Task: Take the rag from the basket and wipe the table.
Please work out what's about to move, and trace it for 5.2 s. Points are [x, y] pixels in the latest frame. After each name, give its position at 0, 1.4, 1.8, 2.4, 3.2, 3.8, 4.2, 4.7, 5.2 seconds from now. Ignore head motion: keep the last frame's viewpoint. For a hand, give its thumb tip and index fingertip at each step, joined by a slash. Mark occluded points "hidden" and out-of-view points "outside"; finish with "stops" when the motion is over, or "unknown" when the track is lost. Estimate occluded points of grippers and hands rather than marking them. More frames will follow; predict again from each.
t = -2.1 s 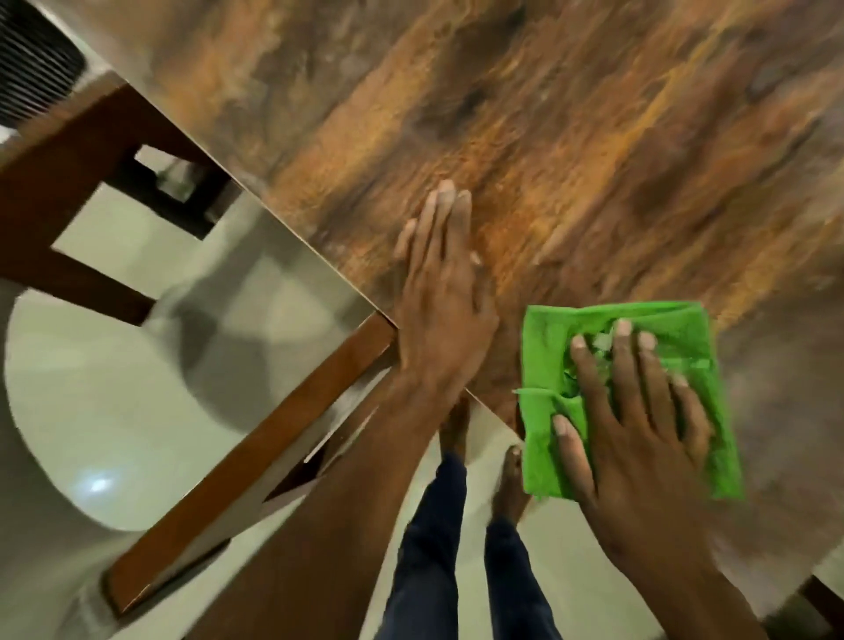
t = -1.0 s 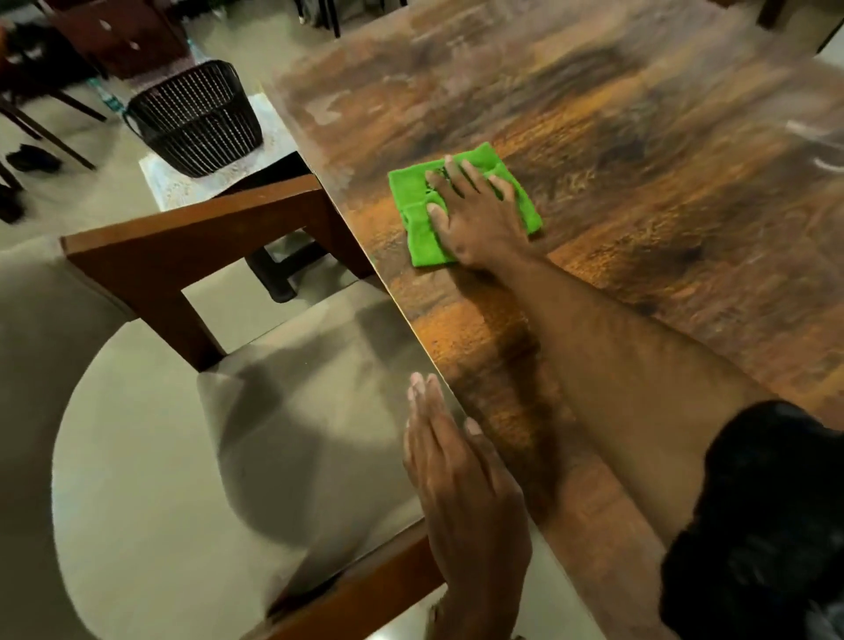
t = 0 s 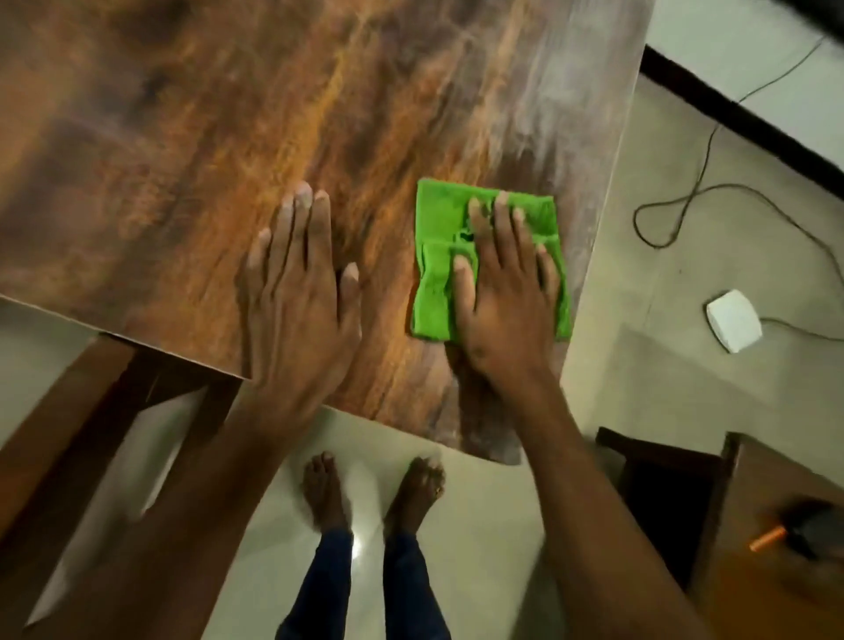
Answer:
green rag: [489, 261] [498, 380] [489, 134] [530, 221] [567, 179] [386, 101] outside [553, 193] [523, 25]
left hand: [341, 261]/[310, 191] [447, 341]/[463, 291] unknown
right hand: [465, 259]/[486, 203] [460, 386]/[494, 323] [470, 140]/[469, 88] [507, 236]/[498, 171] [552, 207]/[524, 146] [382, 135]/[336, 81] outside [543, 229]/[515, 163] [515, 43]/outside

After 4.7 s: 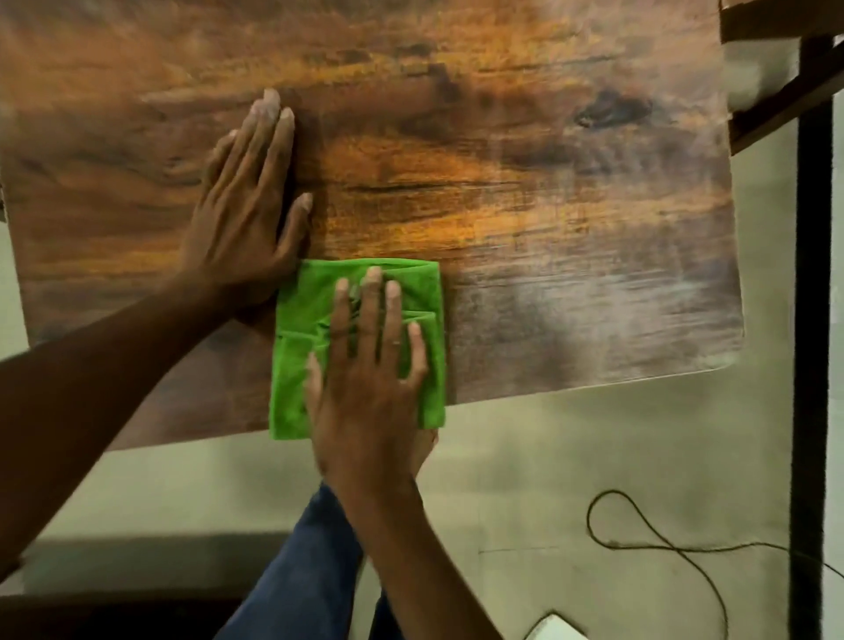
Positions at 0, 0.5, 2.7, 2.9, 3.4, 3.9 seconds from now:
green rag: [359, 347] [553, 222] [623, 301] [353, 346] [261, 356] [644, 310]
left hand: [302, 190]/[273, 108] [304, 184]/[274, 107] [302, 178]/[288, 115] [268, 179]/[248, 124] [176, 321]/[154, 275] [487, 265]/[463, 194]
right hand: [314, 355]/[358, 288] [521, 224]/[563, 163] [593, 299]/[664, 259] [301, 359]/[357, 293] [220, 383]/[224, 302] [612, 315]/[650, 257]

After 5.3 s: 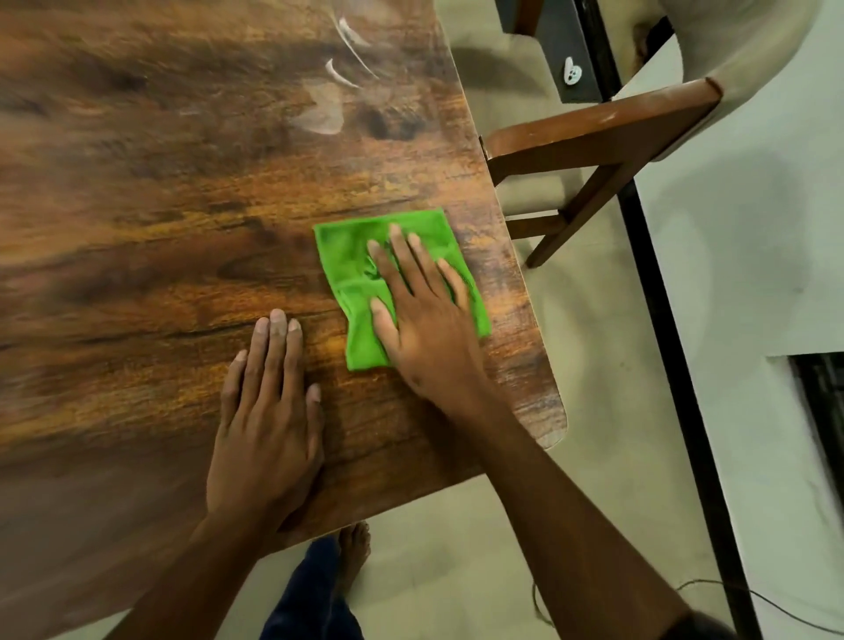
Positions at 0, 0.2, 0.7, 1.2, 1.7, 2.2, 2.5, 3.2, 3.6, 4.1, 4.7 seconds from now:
green rag: [401, 286] [499, 395] [470, 262] [461, 325] [478, 365] [300, 295] [475, 337] [365, 180] [460, 204] [419, 175] [334, 156]
left hand: [310, 389]/[287, 328] [312, 385]/[289, 324] [313, 382]/[289, 322] [315, 381]/[293, 322] [305, 377]/[268, 319] [264, 384]/[207, 350] [369, 368]/[311, 364] [387, 340]/[324, 352] [386, 251]/[328, 263] [389, 256]/[331, 262] [380, 254]/[321, 261]
right hand: [377, 300]/[383, 240] [473, 404]/[485, 346] [445, 275]/[456, 221] [436, 348]/[430, 287] [466, 394]/[434, 339] [297, 331]/[244, 290] [479, 377]/[427, 345] [372, 204]/[318, 176] [466, 233]/[413, 216] [429, 195]/[377, 175] [347, 180]/[286, 154]

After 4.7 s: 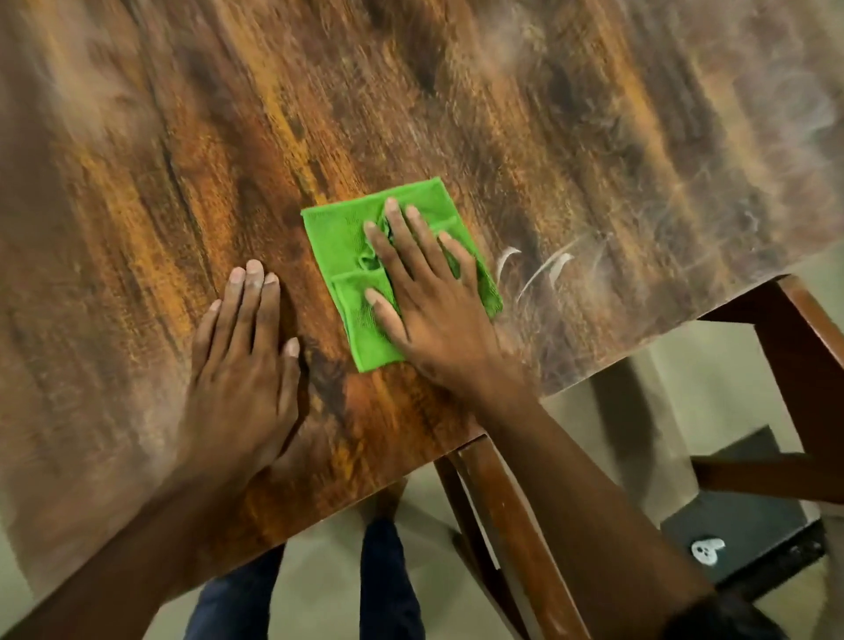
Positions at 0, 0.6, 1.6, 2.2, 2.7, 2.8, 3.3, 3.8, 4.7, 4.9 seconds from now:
green rag: [400, 269] [386, 336] [109, 516] [375, 331] [446, 358] [441, 326] [443, 242] [446, 202] [533, 204] [594, 297]
left hand: [286, 337]/[263, 273] [288, 340]/[262, 278] [102, 334]/[89, 275] [183, 374]/[144, 313] [343, 329]/[309, 268] [365, 303]/[328, 245] [367, 307]/[331, 248] [369, 304]/[334, 247] [489, 236]/[460, 187] [488, 238]/[462, 186]
right hand: [375, 287]/[384, 221] [352, 351]/[363, 281] [102, 570]/[113, 502] [365, 339]/[360, 275] [429, 364]/[431, 300] [421, 332]/[421, 268] [418, 256]/[418, 192] [420, 209]/[417, 148] [509, 213]/[505, 157] [571, 309]/[570, 251]

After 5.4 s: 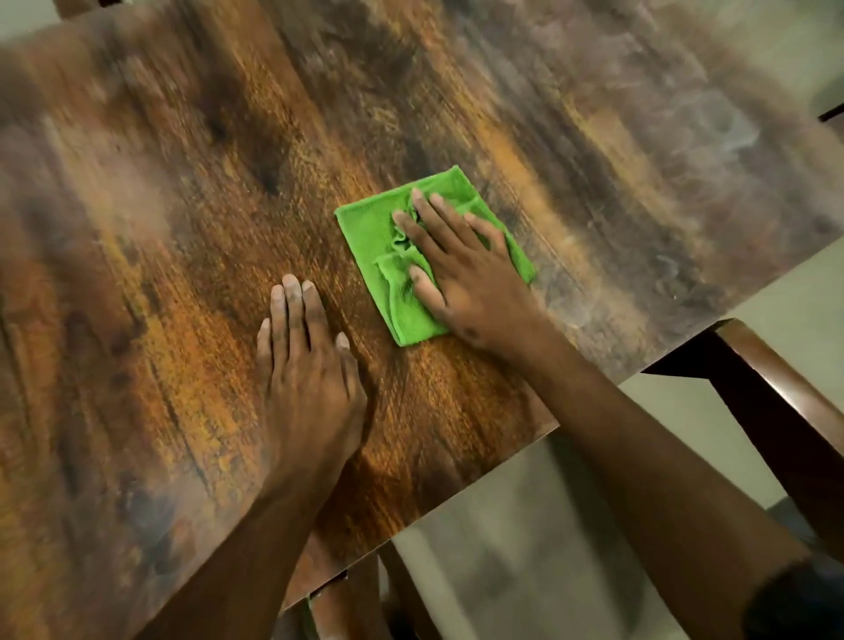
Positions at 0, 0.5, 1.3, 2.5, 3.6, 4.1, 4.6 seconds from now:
green rag: [434, 255] [490, 334] [490, 325] stops
left hand: [335, 339]/[300, 286] [340, 346]/[304, 294] outside/[485, 436] unknown
right hand: [415, 266]/[409, 212] [469, 347]/[462, 284] unknown

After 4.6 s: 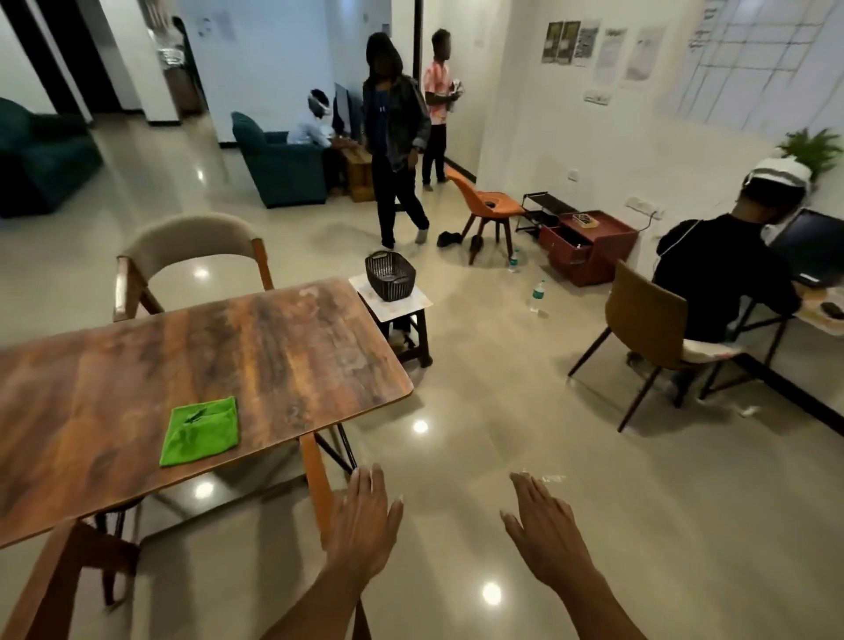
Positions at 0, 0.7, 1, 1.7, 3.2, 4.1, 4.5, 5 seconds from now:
green rag: [200, 430] [200, 430] [200, 430] [200, 430] [234, 384] [265, 427] [343, 357] [352, 374]
left hand: [400, 490]/[373, 455] [423, 358]/[399, 367] [375, 353]/[356, 360] [298, 359]/[263, 371] [186, 400]/[173, 393] [238, 380]/[226, 369] [283, 361]/[270, 353] [292, 365]/[275, 356]
right hand: [504, 503]/[515, 470] [485, 360]/[487, 345] [435, 317]/[429, 306] [337, 351]/[327, 350] [214, 384]/[215, 368] [244, 428]/[244, 406] [330, 357]/[325, 341] [341, 378]/[330, 359]

